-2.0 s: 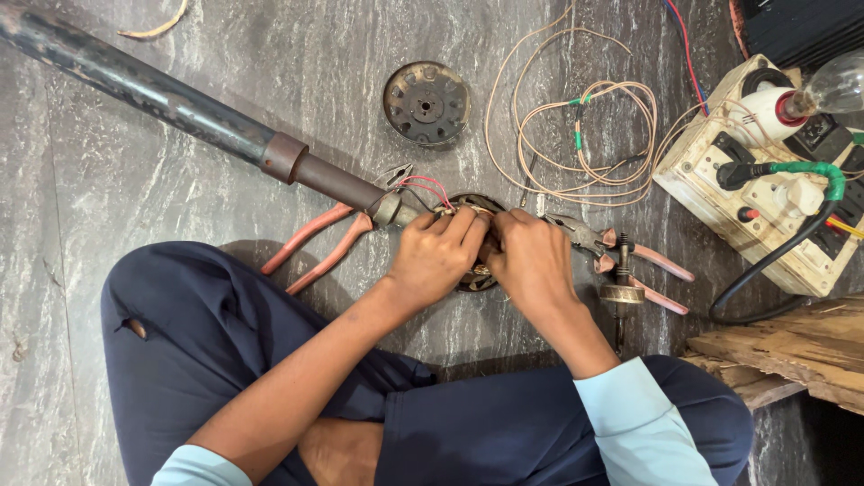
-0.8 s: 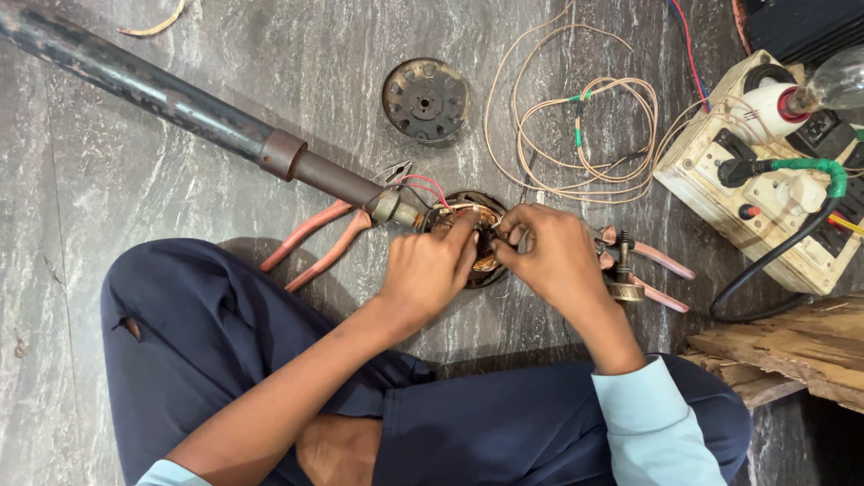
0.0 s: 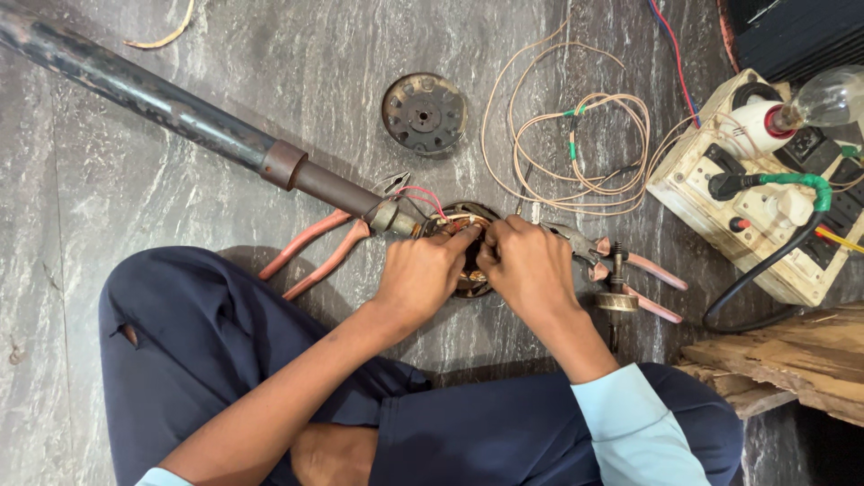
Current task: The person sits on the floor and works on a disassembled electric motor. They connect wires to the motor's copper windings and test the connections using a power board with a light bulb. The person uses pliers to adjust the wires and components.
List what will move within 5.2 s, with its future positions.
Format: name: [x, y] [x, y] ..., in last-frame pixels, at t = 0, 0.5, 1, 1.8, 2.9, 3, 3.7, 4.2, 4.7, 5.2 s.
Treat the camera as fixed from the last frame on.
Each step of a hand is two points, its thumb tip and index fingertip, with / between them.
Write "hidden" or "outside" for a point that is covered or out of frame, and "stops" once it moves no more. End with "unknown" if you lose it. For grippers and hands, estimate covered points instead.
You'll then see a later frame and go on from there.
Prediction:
left hand: [460, 252]/[475, 223] [471, 243]/[475, 228] stops

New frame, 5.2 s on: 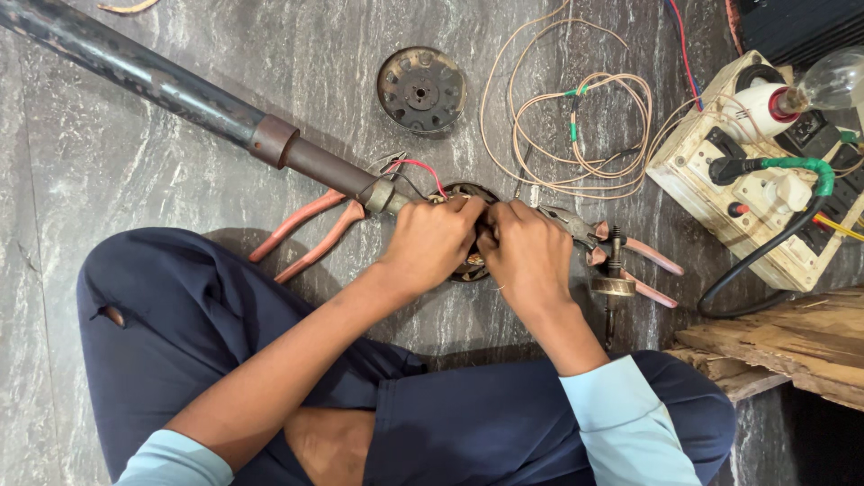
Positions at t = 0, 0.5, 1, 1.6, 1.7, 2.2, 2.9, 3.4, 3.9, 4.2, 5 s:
left hand: [469, 228]/[466, 216] [472, 243]/[455, 234] [456, 229]/[431, 224] stops
right hand: [490, 234]/[497, 226] [479, 216]/[494, 216] [483, 223]/[488, 214] [481, 219]/[490, 217] [482, 218]/[490, 216] [483, 221]/[490, 217] [484, 223]/[493, 221] [483, 219]/[491, 217] [484, 219]/[495, 223] [476, 231]/[491, 230] [482, 220]/[468, 222]

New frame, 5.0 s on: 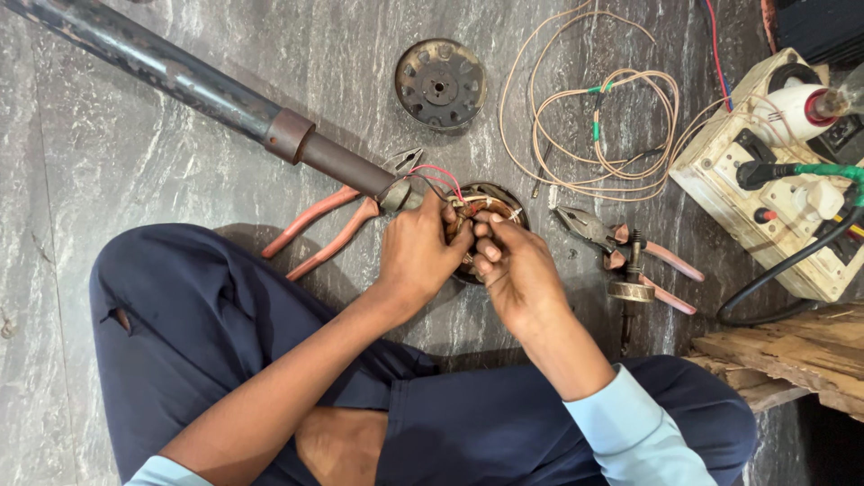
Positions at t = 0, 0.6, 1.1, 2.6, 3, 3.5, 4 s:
left hand: [467, 224]/[444, 215] [468, 223]/[443, 215] [461, 224]/[436, 215] [463, 225]/[438, 215] [462, 224]/[439, 215] [459, 223]/[439, 215] [463, 222]/[432, 202]
right hand: [497, 217]/[483, 218] [486, 209]/[479, 212] [480, 208]/[474, 211] [483, 207]/[474, 216] [485, 207]/[475, 218] [485, 211]/[480, 219] [501, 217]/[496, 215]

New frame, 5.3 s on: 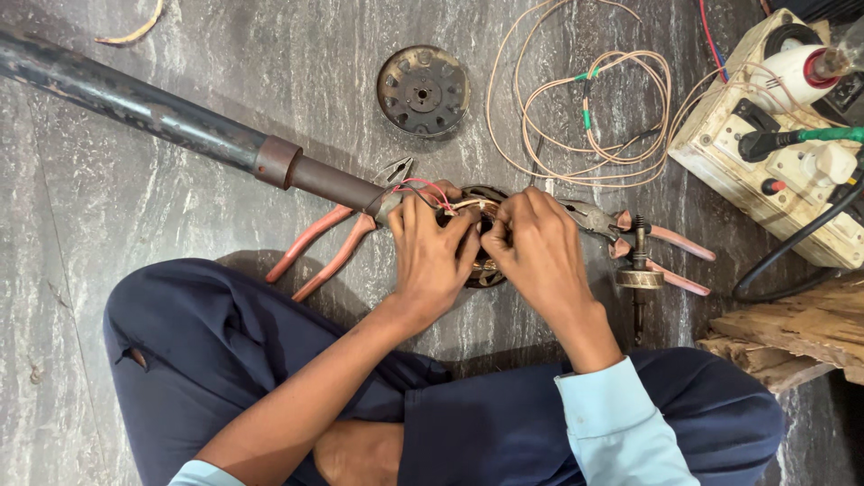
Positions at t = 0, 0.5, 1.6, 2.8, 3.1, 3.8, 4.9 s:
right hand: [499, 227]/[510, 219] [492, 233]/[498, 220] [496, 230]/[499, 218] [523, 214]/[523, 207] [496, 230]/[502, 218] [496, 227]/[500, 211] [520, 212]/[526, 205]

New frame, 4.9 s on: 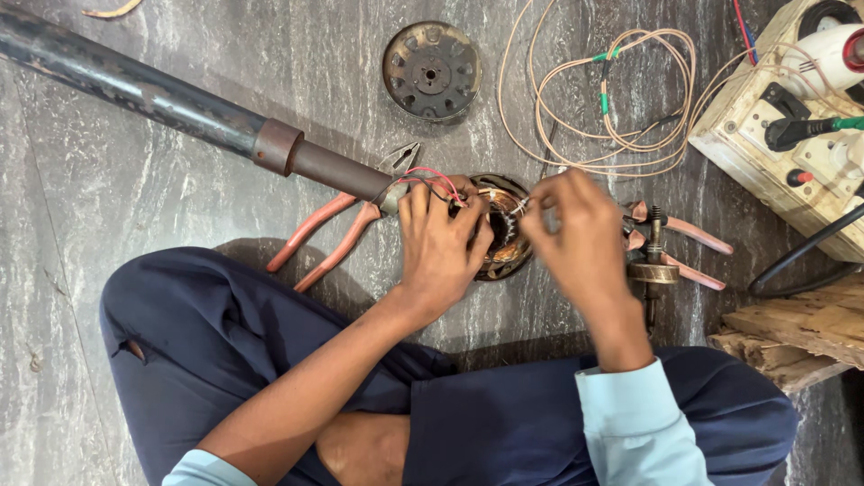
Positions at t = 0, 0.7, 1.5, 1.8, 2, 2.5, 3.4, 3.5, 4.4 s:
left hand: [485, 222]/[479, 206] [491, 219]/[486, 206] [489, 216]/[495, 199] [493, 223]/[503, 201] [494, 223]/[503, 205] [495, 227]/[493, 211] [494, 226]/[495, 215] stops
right hand: [533, 204]/[540, 197] [500, 235]/[520, 217] [513, 233]/[518, 222] [515, 233]/[521, 221] [514, 228]/[520, 220] [515, 227]/[521, 221] [512, 225]/[518, 217] [511, 225]/[517, 217] [505, 221]/[524, 224]

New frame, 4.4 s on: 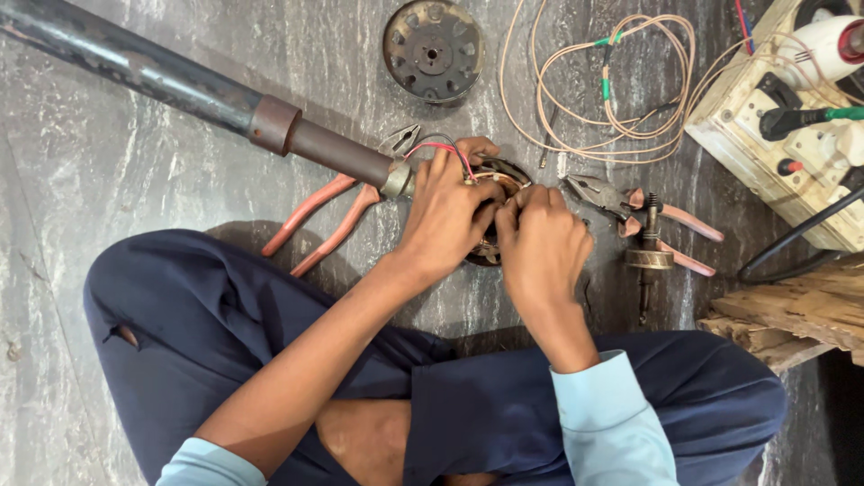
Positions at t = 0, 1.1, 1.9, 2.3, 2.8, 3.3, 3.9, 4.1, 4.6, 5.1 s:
right hand: [505, 207]/[524, 210] [540, 202]/[542, 191] [529, 222]/[528, 217] [523, 227]/[527, 219] [531, 229]/[534, 219] [513, 212]/[521, 216] [517, 222]/[520, 208] [523, 226]/[509, 202] [527, 229]/[524, 221] [528, 224]/[530, 216]

